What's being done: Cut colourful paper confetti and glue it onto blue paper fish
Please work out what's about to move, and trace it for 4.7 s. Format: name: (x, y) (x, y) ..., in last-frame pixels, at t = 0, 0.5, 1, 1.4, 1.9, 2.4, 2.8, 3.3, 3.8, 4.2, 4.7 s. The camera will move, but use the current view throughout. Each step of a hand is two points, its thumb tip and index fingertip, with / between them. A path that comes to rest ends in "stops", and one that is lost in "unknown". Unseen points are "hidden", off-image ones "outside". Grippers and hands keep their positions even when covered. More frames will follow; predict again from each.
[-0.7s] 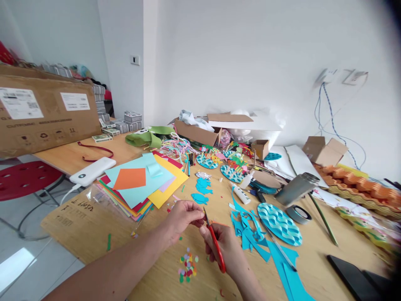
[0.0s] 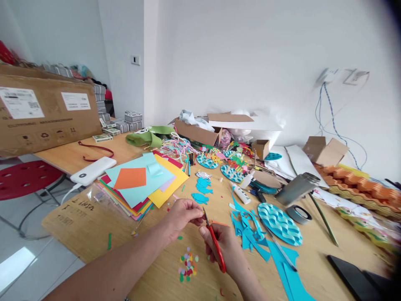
red-handled scissors: (214, 240) (213, 240) (215, 238) (222, 232) (226, 230) (231, 227) (230, 227) (226, 232) (226, 231) (225, 230) (222, 230)
left hand: (204, 213)/(203, 215) (204, 211)/(202, 212) (203, 211)/(202, 214) (186, 252)/(191, 260) (189, 218)/(189, 220) (171, 215)/(174, 221) (175, 214)/(176, 221) (190, 218)/(189, 220) (204, 222)/(203, 223) (208, 225)/(205, 225) (208, 221)/(203, 225)
right hand: (195, 227)/(207, 244) (195, 227)/(207, 244) (197, 225)/(210, 245) (205, 218)/(214, 239) (210, 215)/(216, 233) (216, 211)/(220, 231) (216, 212)/(220, 230) (209, 216)/(212, 229) (208, 221)/(209, 225) stops

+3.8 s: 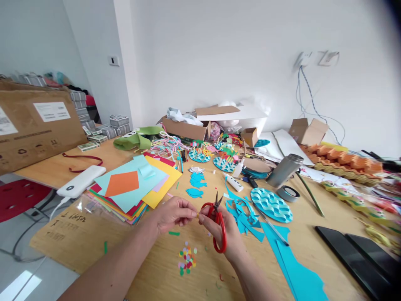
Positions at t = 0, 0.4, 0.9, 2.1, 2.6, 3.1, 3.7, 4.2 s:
red-handled scissors: (217, 220) (217, 219) (215, 220) (205, 228) stops
tiny yellow paper piece: (198, 215) (200, 215) (200, 214) (199, 203) stops
left hand: (197, 215)/(197, 217) (201, 218)/(199, 218) (201, 214)/(197, 218) (199, 205)/(196, 208) stops
right hand: (199, 214)/(202, 218) (197, 213)/(204, 218) (200, 212)/(206, 217) (191, 218)/(197, 228) stops

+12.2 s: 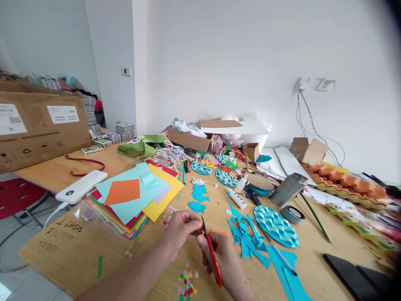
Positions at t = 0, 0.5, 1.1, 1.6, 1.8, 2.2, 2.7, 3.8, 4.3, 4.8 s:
red-handled scissors: (211, 248) (211, 249) (211, 249) (224, 237) (224, 236) (227, 236) (191, 284) (225, 242) (225, 243) (222, 244)
tiny yellow paper piece: (202, 222) (202, 221) (202, 222) (191, 256) (186, 269) hidden hidden hidden hidden hidden
left hand: (204, 224)/(202, 227) (204, 221)/(201, 225) (205, 222)/(201, 225) (188, 256)/(191, 259) (180, 265)/(185, 274) (178, 257)/(182, 258) (172, 189)/(171, 192) (167, 224)/(170, 232) (169, 222)/(171, 229) (170, 222)/(172, 228)
right hand: (193, 237)/(205, 253) (192, 237)/(204, 253) (193, 236)/(205, 253) (211, 219)/(215, 241) (212, 218)/(215, 240) (212, 220)/(217, 240) (183, 280)/(185, 283) (216, 229)/(218, 239) (215, 229)/(218, 243) (213, 230)/(218, 245)

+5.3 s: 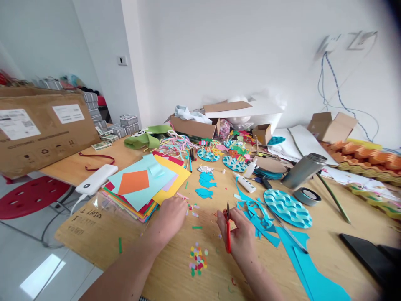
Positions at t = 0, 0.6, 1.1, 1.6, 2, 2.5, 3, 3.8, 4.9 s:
red-handled scissors: (228, 226) (229, 225) (228, 224) (227, 222) (229, 220) (225, 223) (226, 222) (223, 226) (217, 231)
tiny red paper piece: hidden (205, 217) (210, 218) (210, 219) (207, 213) (207, 211) (210, 217) (207, 205) (209, 206)
left hand: (180, 208)/(182, 211) (205, 216)/(201, 218) (209, 216)/(208, 220) (213, 220)/(209, 219) (208, 215)/(207, 214) (209, 212)/(207, 212) (214, 218)/(208, 211) (211, 207)/(207, 208) (211, 208)/(206, 210)
right hand: (219, 213)/(224, 226) (210, 216)/(214, 220) (207, 217)/(213, 219) (208, 215)/(216, 219) (211, 214)/(217, 217) (217, 213)/(218, 215) (208, 214)/(216, 217) (208, 215)/(216, 227) (201, 220)/(211, 234)

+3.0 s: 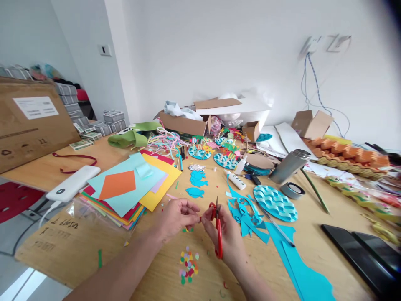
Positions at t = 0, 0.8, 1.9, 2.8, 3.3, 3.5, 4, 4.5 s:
red-handled scissors: (217, 224) (214, 228) (208, 233) stops
tiny red paper piece: (200, 219) (197, 207) stops
left hand: (205, 220)/(199, 212) (201, 209)/(197, 210) stops
right hand: (198, 216)/(207, 219) (198, 217)/(207, 229) (191, 223)/(202, 236) stops

